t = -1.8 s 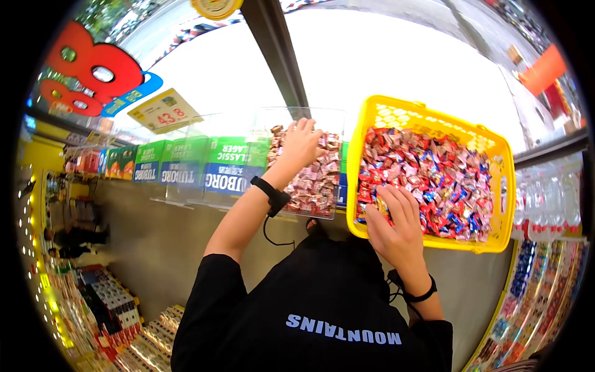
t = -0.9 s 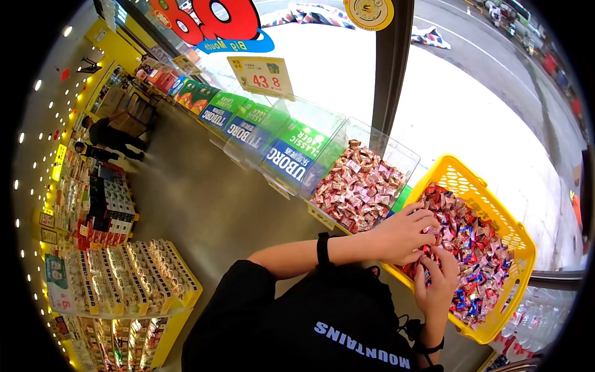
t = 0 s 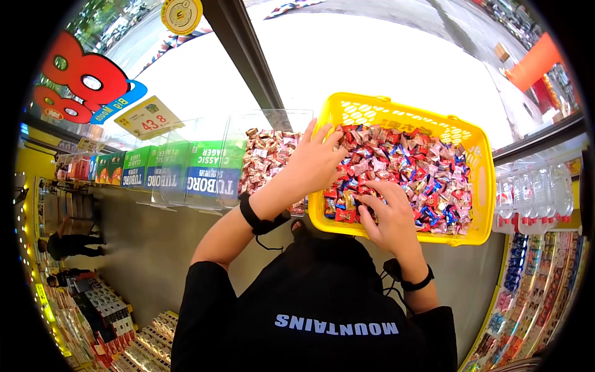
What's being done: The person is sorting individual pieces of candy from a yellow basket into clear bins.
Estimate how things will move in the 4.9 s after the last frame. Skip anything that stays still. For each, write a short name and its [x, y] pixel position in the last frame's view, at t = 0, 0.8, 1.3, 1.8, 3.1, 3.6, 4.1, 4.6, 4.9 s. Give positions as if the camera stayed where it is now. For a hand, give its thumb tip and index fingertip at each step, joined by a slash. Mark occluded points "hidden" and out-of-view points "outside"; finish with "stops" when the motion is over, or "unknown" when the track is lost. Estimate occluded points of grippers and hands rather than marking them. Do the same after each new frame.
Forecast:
pink and brown wrapped candy: hidden [377, 168] [339, 200] [315, 213] [260, 132] hidden hidden hidden hidden
pink wrapped candy: hidden hidden hidden hidden hidden hidden [430, 156] [346, 203] [339, 206]
left hand: [338, 169]/[340, 154] [362, 171]/[358, 166] [326, 213]/[330, 205] [310, 222]/[311, 205] [295, 149]/[298, 133] [299, 151]/[303, 141] [293, 167]/[294, 161] [340, 212]/[341, 193] [335, 216]/[335, 199]
right hand: [363, 209]/[364, 199] [370, 199]/[378, 180] [348, 214]/[349, 205] [332, 221]/[325, 213] [360, 219]/[359, 197] [434, 179]/[433, 164] [429, 165]/[432, 163] [352, 212]/[353, 203] [351, 213]/[350, 209]

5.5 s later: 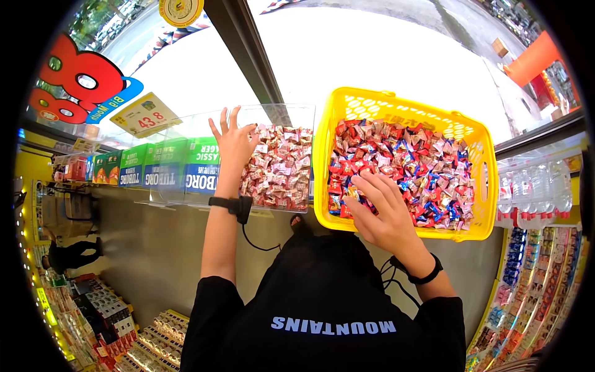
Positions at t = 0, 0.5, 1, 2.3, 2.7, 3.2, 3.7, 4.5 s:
pink and brown wrapped candy: hidden hidden hidden [364, 199] [343, 198] [353, 188] hidden hidden
left hand: [256, 133]/[253, 131] [252, 130]/[250, 116] [350, 181]/[356, 158] [354, 210]/[357, 192] [339, 196]/[346, 177] [350, 193]/[350, 179] [304, 177]/[308, 163] [267, 181]/[267, 173]
right hand: [359, 210]/[350, 199] [362, 212]/[354, 200] [374, 207]/[372, 192] [371, 211]/[372, 208] [363, 200]/[360, 197] [362, 195]/[361, 184] [354, 210]/[352, 186] [342, 204]/[343, 197]

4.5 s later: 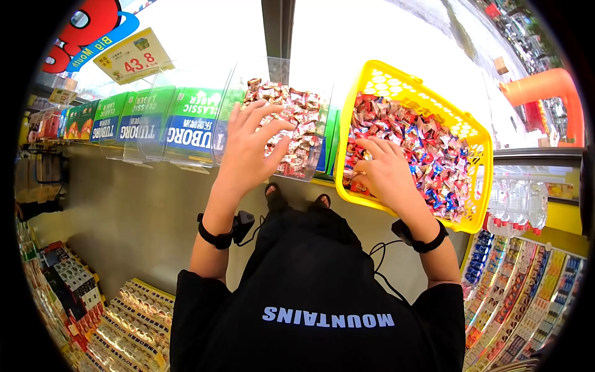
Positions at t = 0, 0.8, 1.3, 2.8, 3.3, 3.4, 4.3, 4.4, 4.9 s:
left hand: [285, 140]/[289, 130] [324, 171]/[323, 155] [293, 128]/[293, 118] [448, 185]/[453, 177] [449, 173]/[448, 166] [441, 178]/[441, 167] [440, 184]/[440, 172] [448, 188]/[447, 178] [447, 189]/[455, 188]
right hand: [356, 177]/[358, 170] [373, 181]/[371, 169] [418, 200]/[420, 191] [475, 213]/[482, 209] [472, 210]/[478, 208] [473, 209]/[478, 206] [471, 208]/[474, 207] [468, 206]/[474, 206] [445, 197]/[456, 193]

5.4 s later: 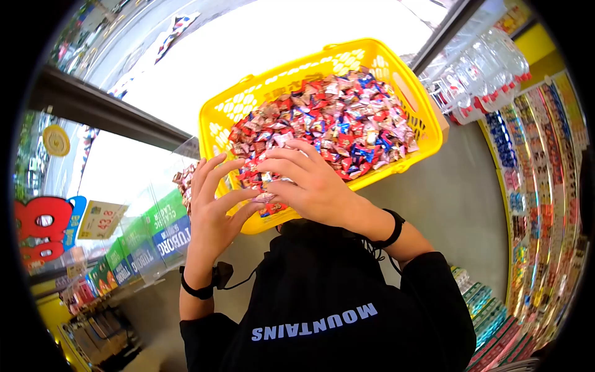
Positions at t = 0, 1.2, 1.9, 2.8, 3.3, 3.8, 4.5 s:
pink wrapped candy: [265, 198] [197, 239] hidden hidden hidden hidden hidden
pink wrapped candy: hidden hidden hidden [287, 177] [252, 209] [244, 213] [209, 226]
left hand: [258, 206]/[253, 193] [196, 236]/[193, 236] [268, 194]/[261, 170] [266, 195]/[257, 175] [241, 212]/[244, 209] [245, 218]/[235, 207] [208, 227]/[204, 225]
right hand: [271, 201]/[271, 186] [267, 192]/[259, 183] [345, 131]/[333, 103] [300, 175]/[292, 167] [260, 209]/[257, 200] [252, 210]/[248, 205] [234, 215]/[224, 205]

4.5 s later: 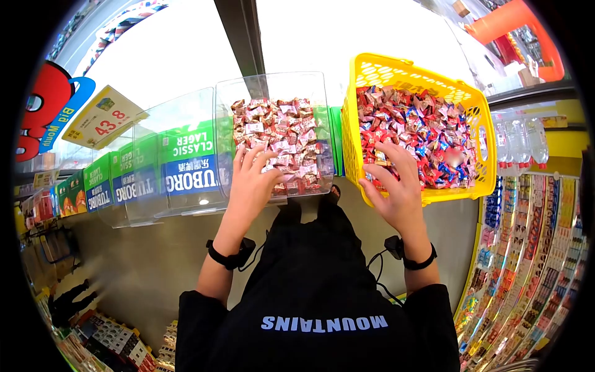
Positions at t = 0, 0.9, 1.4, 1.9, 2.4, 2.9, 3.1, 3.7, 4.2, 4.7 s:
pink wrapped candy: hidden hidden hidden [468, 156] [489, 175] [458, 191] [430, 200] [245, 183] hidden hidden
left hand: [283, 178]/[277, 175] [372, 180]/[388, 157] [476, 189]/[488, 176] [464, 160]/[464, 150] [486, 171]/[490, 165] [450, 195]/[459, 186] [421, 202]/[426, 194] [243, 187]/[237, 188] [264, 169]/[259, 158] [421, 169]/[440, 145]
right hand: [363, 180]/[369, 168] [412, 192]/[419, 180] [486, 182]/[491, 177] [485, 174]/[490, 169] [485, 177]/[494, 165] [460, 192]/[464, 187] [437, 197]/[440, 191] [404, 178]/[405, 169] [406, 181]/[410, 173] [458, 181]/[466, 172]

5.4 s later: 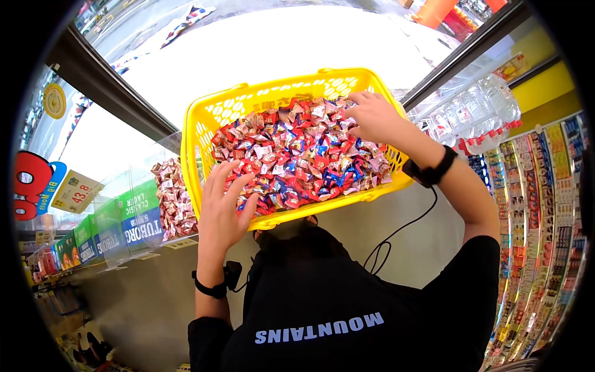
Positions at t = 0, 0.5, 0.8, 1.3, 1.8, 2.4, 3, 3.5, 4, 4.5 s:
pink wrapped candy: hidden [340, 117] [273, 194] [263, 201] [184, 199] hidden hidden hidden hidden hidden
pink wrapped candy: hidden hidden hidden hidden hidden hidden hidden [317, 112] [284, 139] [247, 204]
left hand: [252, 196]/[250, 178] [256, 199]/[252, 181] [266, 208]/[255, 187] [258, 208]/[256, 196] [193, 200]/[185, 197] [144, 198]/[137, 197] [236, 195]/[228, 174] [240, 195]/[232, 176] [240, 195]/[231, 177] [247, 215]/[241, 202]
right hand: [355, 133]/[347, 120] [345, 123]/[346, 117] [283, 196]/[284, 187] [273, 205]/[274, 194] [269, 203]/[265, 188] [271, 202]/[268, 191] [300, 168]/[304, 158] [321, 119]/[327, 112] [282, 144]/[291, 139] [260, 200]/[258, 194]

